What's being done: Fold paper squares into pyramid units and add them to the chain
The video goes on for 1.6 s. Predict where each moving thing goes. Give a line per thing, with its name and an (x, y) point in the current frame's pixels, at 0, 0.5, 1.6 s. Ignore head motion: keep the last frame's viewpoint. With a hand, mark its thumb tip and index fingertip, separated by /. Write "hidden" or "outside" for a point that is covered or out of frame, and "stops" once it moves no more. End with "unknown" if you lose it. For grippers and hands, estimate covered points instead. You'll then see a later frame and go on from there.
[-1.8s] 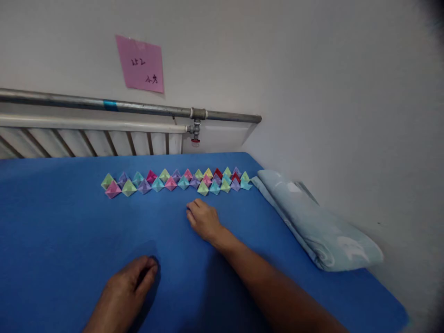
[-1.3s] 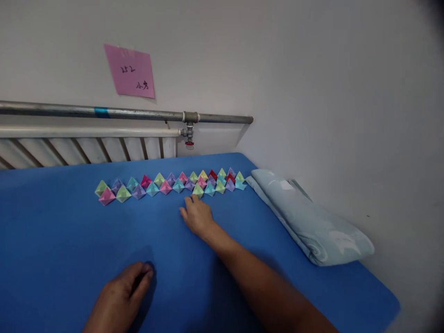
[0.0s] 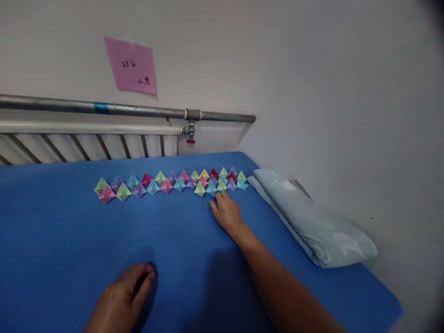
left hand: (155, 273)/(156, 278) (155, 272)/(156, 277) (150, 266)/(149, 271)
right hand: (213, 200)/(214, 198) (213, 198)/(213, 196) (223, 223)/(220, 223)

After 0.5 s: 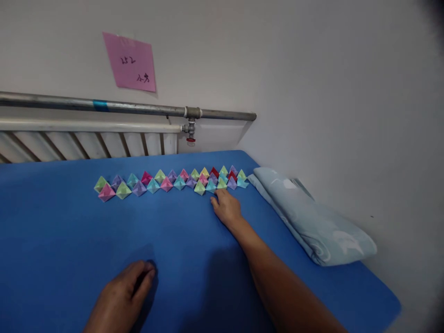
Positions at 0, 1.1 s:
left hand: (155, 271)/(156, 275) (150, 265)/(149, 270)
right hand: (213, 196)/(213, 194) (223, 221)/(220, 221)

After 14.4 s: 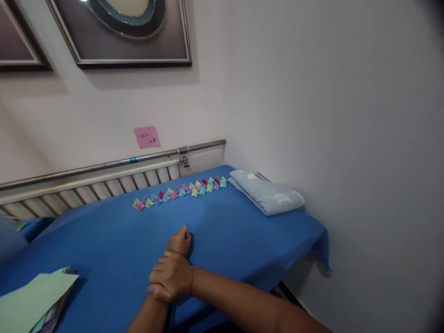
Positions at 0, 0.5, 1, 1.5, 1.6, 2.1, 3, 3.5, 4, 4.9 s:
left hand: (186, 230)/(181, 235) (167, 224)/(157, 236) (162, 223)/(165, 223) (164, 222)/(160, 234) (166, 223)/(158, 236) (164, 222)/(160, 234) (166, 224)/(157, 236) (166, 223)/(159, 236) (165, 223)/(161, 233) (167, 225)/(157, 236)
right hand: (145, 291)/(155, 283) (139, 296)/(133, 283) (141, 291)/(133, 283) (152, 283)/(133, 283) stops

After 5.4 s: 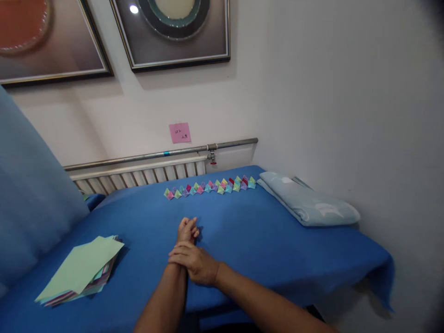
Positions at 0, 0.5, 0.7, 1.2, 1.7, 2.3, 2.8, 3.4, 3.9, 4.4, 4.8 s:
left hand: (194, 215)/(191, 221) (191, 214)/(193, 214) (189, 218)/(190, 218) (143, 249)/(141, 248) (112, 258)/(106, 254) (107, 260)/(102, 256) (94, 267)/(97, 263) (64, 271)/(68, 269) (87, 263)/(76, 263) (91, 271)/(80, 265) (73, 266)/(70, 269)
right hand: (181, 264)/(166, 262) (182, 259)/(162, 262) (183, 259)/(162, 262) (194, 249)/(179, 244) (195, 249)/(182, 247) (191, 247)/(181, 249) (192, 248)/(182, 250) (192, 247)/(182, 249) stops

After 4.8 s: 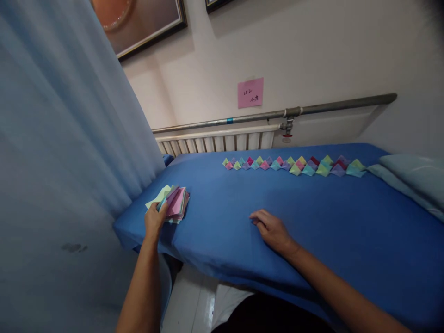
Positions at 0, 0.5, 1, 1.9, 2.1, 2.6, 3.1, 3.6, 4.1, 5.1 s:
stack of colored paper squares: (171, 203) (170, 203) (174, 203) (171, 204) (174, 205) (175, 204) (161, 205) stops
pink paper square: hidden hidden hidden (170, 200) (171, 200) (166, 188) (191, 195) (260, 230) (277, 230) (279, 251)
left hand: (165, 202)/(162, 203) (156, 205)/(155, 197) (158, 206)/(159, 198) (167, 202)/(166, 205) (164, 202)/(167, 206) (163, 194)/(166, 196) (179, 191)/(181, 192) (235, 210)/(233, 214) (262, 230)/(258, 227) (253, 237)/(255, 231)
right hand: (257, 220)/(249, 221) (258, 220)/(249, 220) (258, 220)/(250, 220) (257, 220)/(250, 221) (257, 220)/(250, 221) (257, 220)/(250, 221) (258, 219)/(251, 219) (289, 213)/(274, 214) (302, 225)/(300, 225) (310, 252)/(302, 242)

